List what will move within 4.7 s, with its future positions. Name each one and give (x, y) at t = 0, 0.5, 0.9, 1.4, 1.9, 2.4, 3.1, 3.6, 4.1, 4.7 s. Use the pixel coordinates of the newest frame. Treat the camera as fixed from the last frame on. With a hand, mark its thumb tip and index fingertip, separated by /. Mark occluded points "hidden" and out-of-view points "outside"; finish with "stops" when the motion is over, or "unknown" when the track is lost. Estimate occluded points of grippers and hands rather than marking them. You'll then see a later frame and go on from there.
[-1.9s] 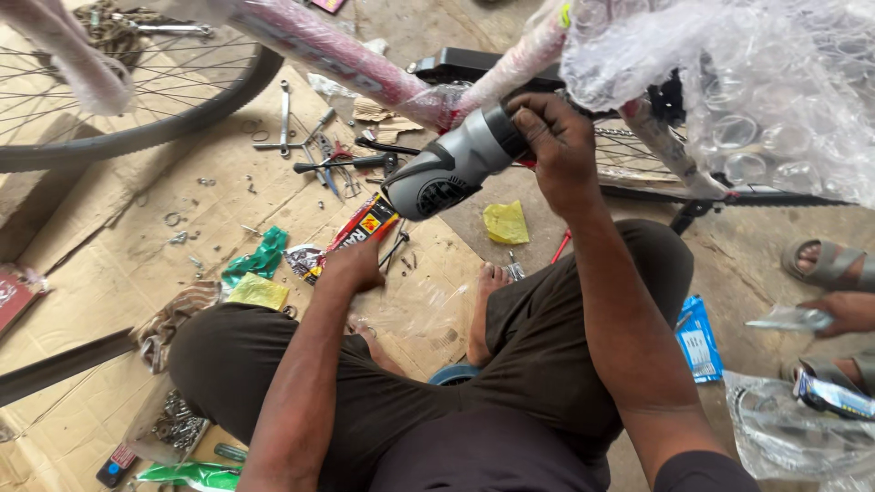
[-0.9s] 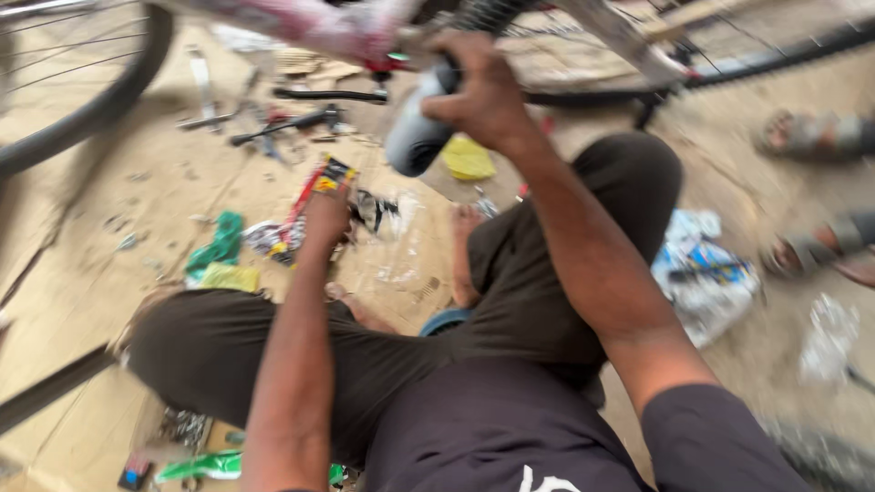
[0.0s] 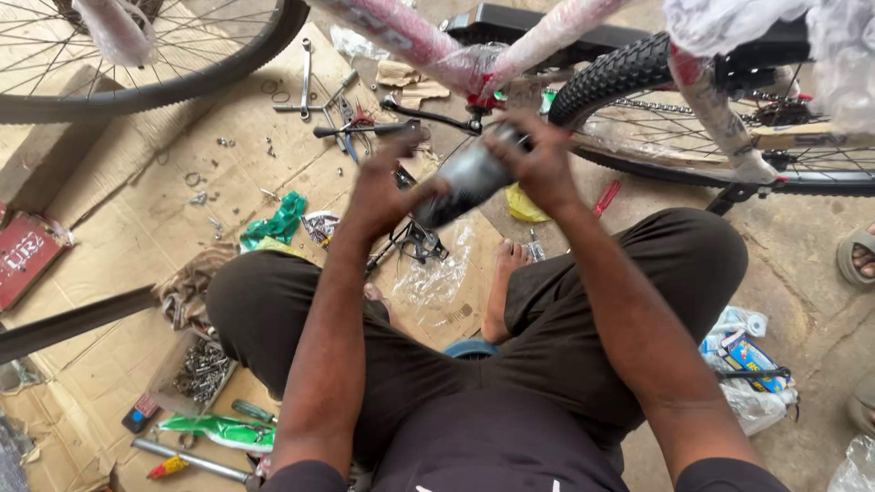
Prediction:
grey water bottle with black cap: (469, 178) (431, 174) (450, 181) (468, 200) (493, 182) (508, 177) (539, 104) (466, 135) (498, 157) (470, 233)
clear plastic bag: (435, 269) (435, 269) (435, 269) (435, 269) (453, 275) (479, 245) (404, 150) (373, 152) (383, 137) (397, 129)
left hand: (453, 195)/(428, 136) (427, 209)/(408, 150) (413, 214)/(381, 177) (422, 312)/(420, 308) (454, 269)/(458, 257) (454, 233)/(452, 233) (389, 161)/(393, 169) (350, 145)/(388, 128) (393, 136)/(386, 144) (423, 149)/(392, 131)
right hand: (489, 136)/(496, 115) (450, 184)/(454, 129) (447, 176)/(461, 128) (463, 192)/(480, 145) (490, 179)/(515, 124) (511, 167)/(539, 115) (558, 116)/(604, 53) (489, 152)/(516, 81) (527, 148)/(532, 97) (464, 160)/(456, 167)

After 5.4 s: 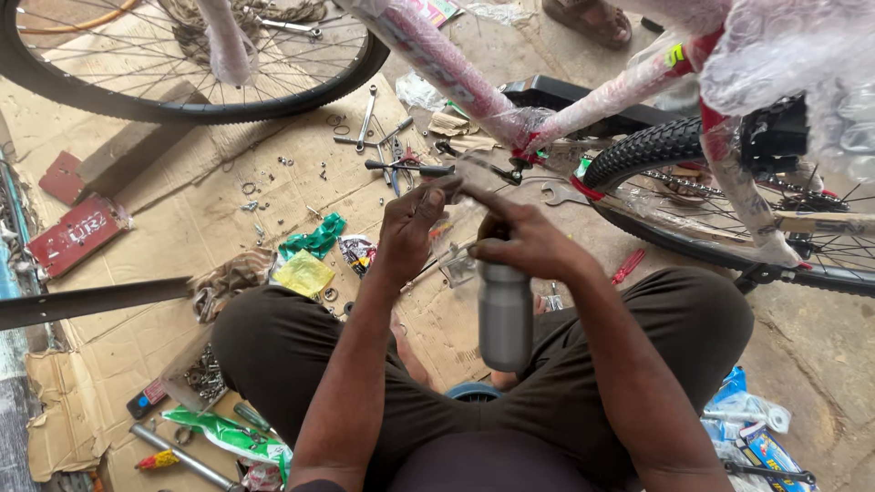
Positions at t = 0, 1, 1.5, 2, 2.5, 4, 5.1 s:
grey water bottle with black cap: (505, 303) (506, 214) (496, 213) (487, 205) (419, 218) outside outside
clear plastic bag: (472, 191) (463, 210) (453, 212) (412, 219) (404, 212) outside outside
left hand: (436, 192)/(453, 181) (428, 188)/(424, 194) (440, 194)/(440, 197) (462, 205)/(459, 202) (426, 224)/(427, 218) outside (255, 445)/(231, 473)
right hand: (478, 252)/(464, 192) (556, 186)/(568, 171) (523, 189)/(542, 175) (528, 175)/(540, 169) (426, 212)/(428, 164) (209, 439)/(200, 425) (223, 436)/(202, 432)

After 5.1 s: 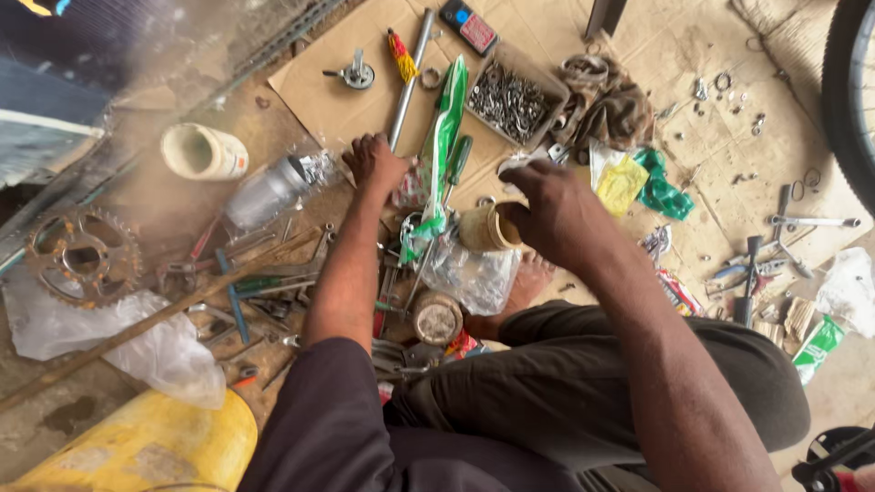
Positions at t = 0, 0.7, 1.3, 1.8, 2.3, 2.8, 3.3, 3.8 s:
brown striped rag: (604, 104) (604, 104) (604, 104) (604, 104) (604, 104) (604, 104) (604, 104) (596, 71)
white plastic wrapper: (602, 160) (602, 160) (602, 160) (602, 160) (602, 160) (602, 160) (602, 160) (636, 88)
yellow plastic pouch: (621, 182) (621, 182) (621, 182) (621, 182) (621, 182) (621, 182) (636, 165) (623, 159)
left hand: (418, 159)/(385, 135) (351, 171)/(333, 136) (415, 144)/(412, 139) (523, 147)/(524, 140) (610, 189)/(616, 179) (562, 218)/(575, 221) (591, 167)/(623, 159) (622, 83)/(620, 74)
right hand: (503, 208)/(502, 175) (519, 199)/(523, 169) (630, 167)/(644, 130) (788, 206)/(775, 183) (673, 245)/(663, 236) (623, 253)/(619, 244) (610, 239)/(612, 236) (593, 209)/(595, 178)

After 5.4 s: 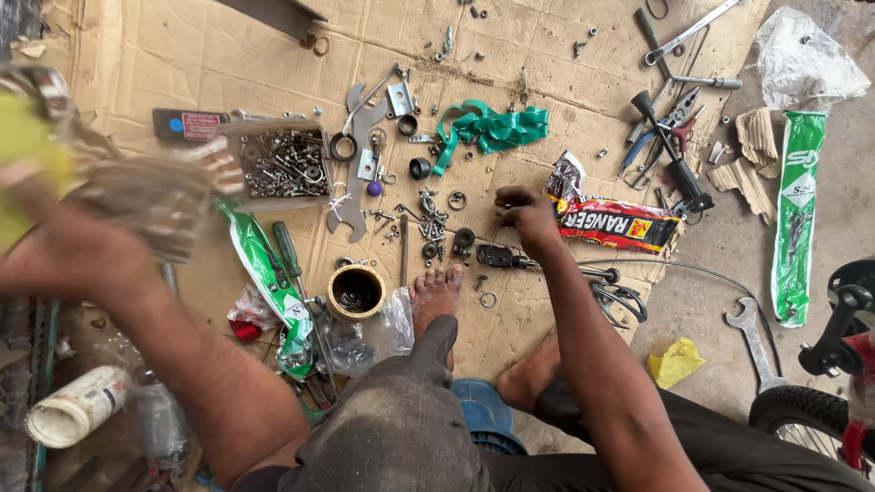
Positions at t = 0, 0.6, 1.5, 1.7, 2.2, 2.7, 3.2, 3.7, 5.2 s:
small silver bolt: (500, 209) (518, 163) (521, 165) (521, 163) (521, 164) (525, 162) (470, 223) (467, 186) (442, 231)
right hand: (496, 205)/(490, 185) (513, 155)/(511, 144) (516, 154)/(513, 149) (516, 151)/(513, 146) (515, 151)/(514, 144) (518, 151)/(517, 147) (473, 222)/(468, 216) (477, 175)/(478, 167) (440, 227)/(437, 220)

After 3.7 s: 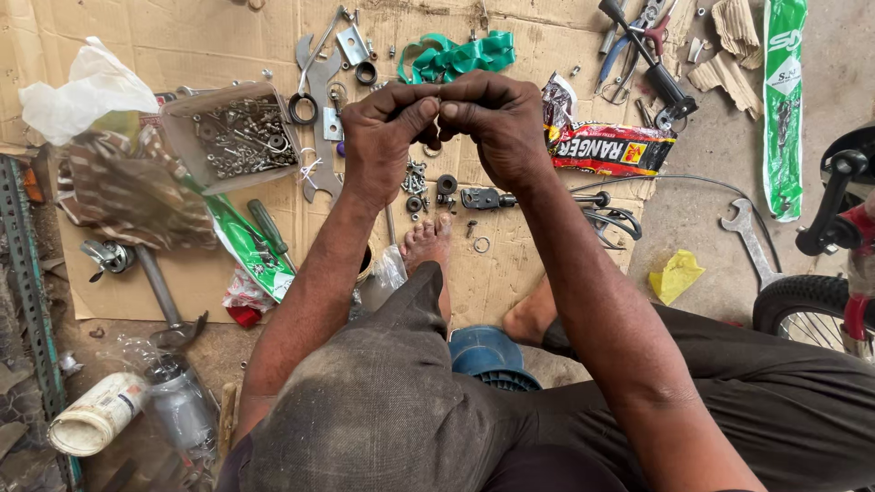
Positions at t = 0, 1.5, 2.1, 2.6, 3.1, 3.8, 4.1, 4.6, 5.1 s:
green ribbon: (457, 56) (457, 56) (457, 56) (457, 56) (457, 56) (457, 56) (457, 56) (432, 58) (424, 43)
small silver bolt: (437, 120) (423, 179) (463, 165) (478, 162) hidden hidden hidden hidden hidden
left hand: (431, 103)/(437, 94) (419, 162)/(420, 150) (408, 168)/(412, 151) (376, 146)/(375, 121) (377, 225)/(387, 213) (400, 124)/(418, 110) (362, 96)/(366, 96) (421, 80)/(420, 83) (540, 73)/(525, 78)
right hand: (445, 106)/(445, 98) (420, 175)/(416, 168) (452, 151)/(453, 145) (465, 148)/(468, 146) (472, 158)/(474, 154) (450, 160)/(452, 155) (462, 156)/(464, 153) (473, 153)/(476, 149) (600, 130)/(597, 121)

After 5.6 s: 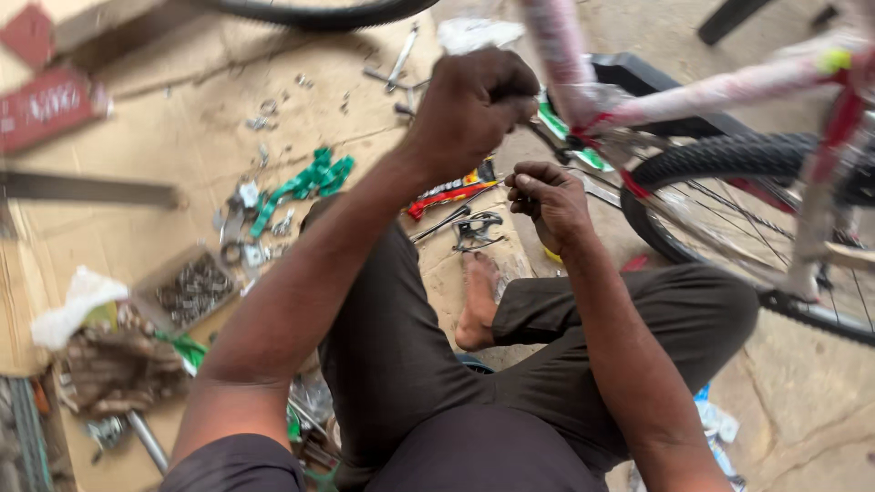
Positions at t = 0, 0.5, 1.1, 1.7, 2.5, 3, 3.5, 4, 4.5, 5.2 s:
red Y-shaped hex wrench: hidden hidden hidden (446, 110) (467, 130) (482, 143) (536, 204) (530, 195) (541, 204) (601, 214)
small silver bolt: (506, 182) (607, 178) (513, 239) hidden hidden hidden hidden hidden hidden hidden
left hand: (528, 105)/(528, 92) (595, 177)/(600, 171) (515, 234)/(515, 223) (447, 125)/(442, 125) (463, 129)/(455, 114) (472, 154)/(479, 146) (502, 210)/(510, 200) (516, 209)/(516, 209) (525, 213)/(527, 214) (521, 190)/(530, 194)
right hand: (520, 171)/(515, 163) (625, 167)/(628, 162) (509, 231)/(504, 225) (514, 225)/(513, 224) (522, 228)/(519, 231) (526, 190)/(523, 182) (547, 207)/(542, 199) (520, 207)/(521, 198) (528, 218)/(530, 205) (584, 190)/(578, 173)

